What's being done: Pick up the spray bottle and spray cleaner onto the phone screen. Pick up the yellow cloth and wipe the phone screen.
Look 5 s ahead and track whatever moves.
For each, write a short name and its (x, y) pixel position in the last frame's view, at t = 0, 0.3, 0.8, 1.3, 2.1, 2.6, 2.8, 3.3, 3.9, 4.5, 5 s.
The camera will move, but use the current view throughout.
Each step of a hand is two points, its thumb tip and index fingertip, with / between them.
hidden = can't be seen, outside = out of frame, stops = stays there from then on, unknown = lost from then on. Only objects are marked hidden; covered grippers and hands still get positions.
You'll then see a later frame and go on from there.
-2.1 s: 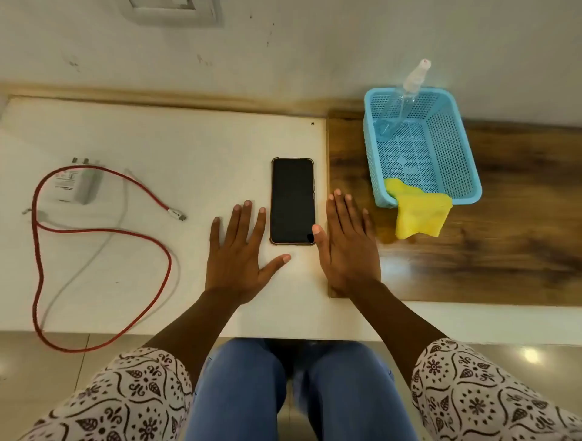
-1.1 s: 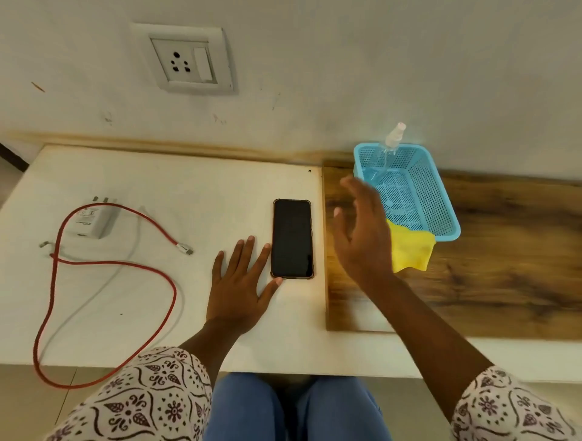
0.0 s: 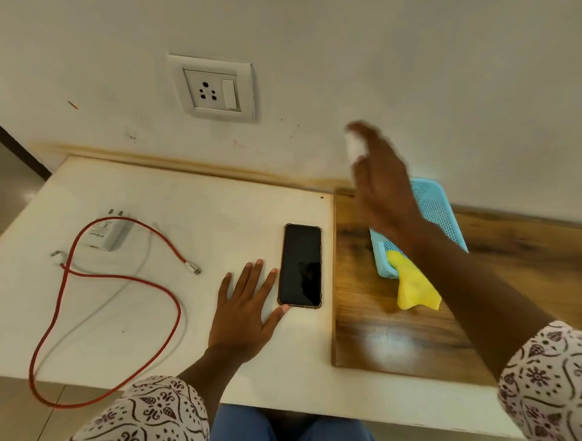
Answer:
clear spray bottle with white nozzle: (364, 168) (337, 246) (325, 243) (322, 292) (350, 282) (436, 173) (442, 163) (425, 152) (397, 178) (393, 184) (393, 184)
yellow cloth: (415, 285) (415, 285) (415, 285) (415, 285) (415, 285) (415, 285) (415, 285) (415, 285) (415, 285) (415, 285) (429, 285)
right hand: (346, 163)/(345, 133) (309, 239)/(299, 209) (310, 244)/(300, 219) (306, 289)/(299, 259) (318, 269)/(319, 238) (403, 150)/(425, 113) (405, 140)/(428, 100) (421, 120)/(423, 91) (393, 170)/(404, 155) (467, 239)/(483, 234) (431, 277)/(432, 270)

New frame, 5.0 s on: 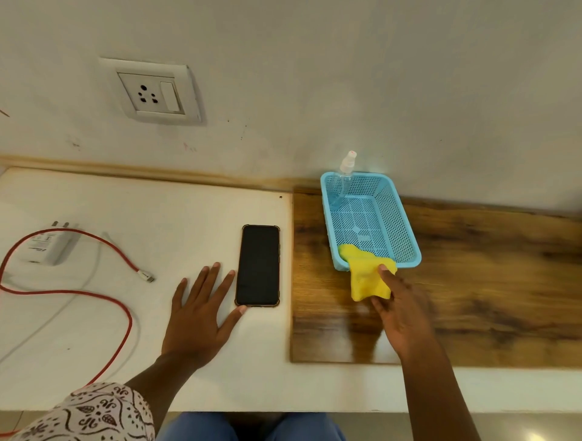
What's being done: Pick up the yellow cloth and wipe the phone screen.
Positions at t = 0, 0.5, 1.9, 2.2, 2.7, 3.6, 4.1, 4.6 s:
yellow cloth: (369, 274) (392, 251) (262, 226) (252, 233) (263, 256) (257, 286) (256, 308) (314, 314)
left hand: (241, 306)/(229, 271) (241, 306)/(229, 271) (238, 307)/(235, 276) (239, 307)/(235, 275) (238, 306)/(235, 277) (242, 307)/(236, 285) (240, 308)/(232, 276) (242, 306)/(233, 274)
right hand: (381, 267)/(383, 260) (399, 232)/(392, 226) (256, 253)/(252, 221) (262, 263)/(242, 238) (248, 281)/(253, 253) (241, 321)/(245, 287) (254, 341)/(246, 310) (339, 310)/(339, 300)

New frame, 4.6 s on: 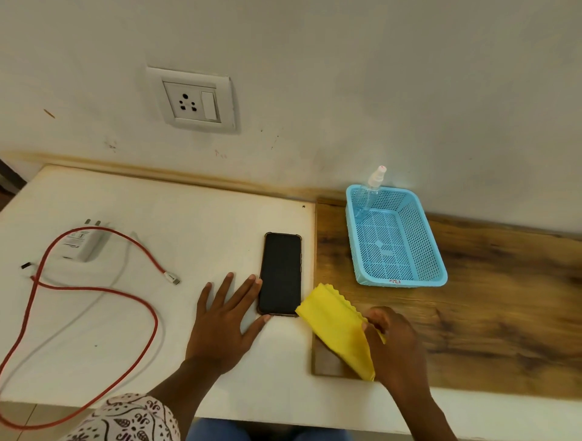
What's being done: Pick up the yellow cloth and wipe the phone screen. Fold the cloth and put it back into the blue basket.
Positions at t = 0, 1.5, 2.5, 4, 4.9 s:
yellow cloth: (339, 327) (324, 262) (307, 302) (300, 341) hidden
left hand: (266, 314)/(256, 281) (265, 314)/(257, 281) (264, 316)/(256, 288) (267, 310)/(253, 299) unknown
right hand: (363, 325)/(363, 314) (289, 260)/(292, 239) (253, 307)/(259, 267) (325, 321)/(317, 317) unknown

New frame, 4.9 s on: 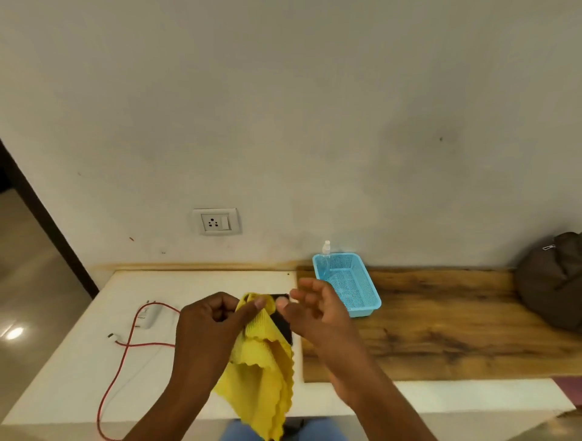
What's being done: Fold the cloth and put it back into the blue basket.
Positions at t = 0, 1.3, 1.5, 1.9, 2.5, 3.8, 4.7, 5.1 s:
yellow cloth: (258, 364) (331, 355) (332, 383) (294, 275) (258, 332) (268, 283) (277, 223) (289, 201)
left hand: (263, 300)/(250, 318) (356, 339)/(308, 302) (355, 334)/(305, 308) (286, 283)/(280, 288) (260, 225)/(262, 225) (233, 263)/(225, 246) (221, 171)/(222, 169) (229, 145)/(220, 118)
right hand: (280, 301)/(294, 277) (302, 258)/(305, 260) (306, 252)/(313, 255) (310, 236)/(316, 232) (280, 310)/(266, 275) (299, 253)/(298, 241) (331, 186)/(330, 186) (349, 158)/(349, 140)

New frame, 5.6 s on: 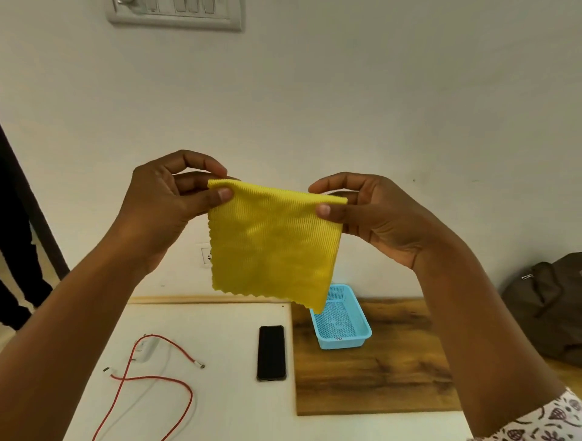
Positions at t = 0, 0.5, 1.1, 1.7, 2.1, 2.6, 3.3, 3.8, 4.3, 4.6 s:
yellow cloth: (273, 244) (261, 288) (283, 284) (309, 283) (315, 291) (348, 333) (342, 331) (343, 335) (346, 340) (343, 334)
left hand: (231, 190)/(227, 167) (246, 221)/(250, 200) (308, 242)/(301, 231) (292, 238)/(295, 226) (306, 247)/(308, 241) (339, 328)/(330, 318) (334, 327)/(331, 312) (344, 342)/(334, 329) (340, 346)/(337, 327) (334, 342)/(331, 332)
right hand: (325, 207)/(310, 190) (311, 267)/(272, 242) (302, 227)/(294, 236) (301, 253)/(300, 239) (315, 284)/(310, 274) (344, 337)/(348, 329) (346, 330)/(352, 318) (345, 321)/(355, 317) (352, 342)/(351, 327) (351, 364)/(351, 345)

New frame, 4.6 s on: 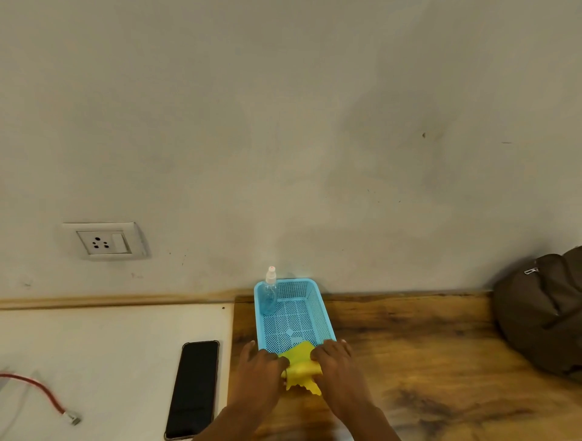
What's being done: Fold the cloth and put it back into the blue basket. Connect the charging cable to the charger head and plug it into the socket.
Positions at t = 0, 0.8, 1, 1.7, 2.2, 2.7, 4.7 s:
yellow cloth: (301, 367) (302, 374) (300, 377) (292, 390) stops
left hand: (288, 372)/(285, 354) (194, 418)/(212, 384) (178, 395)/(190, 368) outside/(101, 419) outside outside unknown
right hand: (309, 413)/(311, 383) (306, 380)/(305, 338) (308, 374)/(304, 348) (261, 376)/(258, 357) (134, 414)/(134, 399) (70, 439)/(57, 412) outside

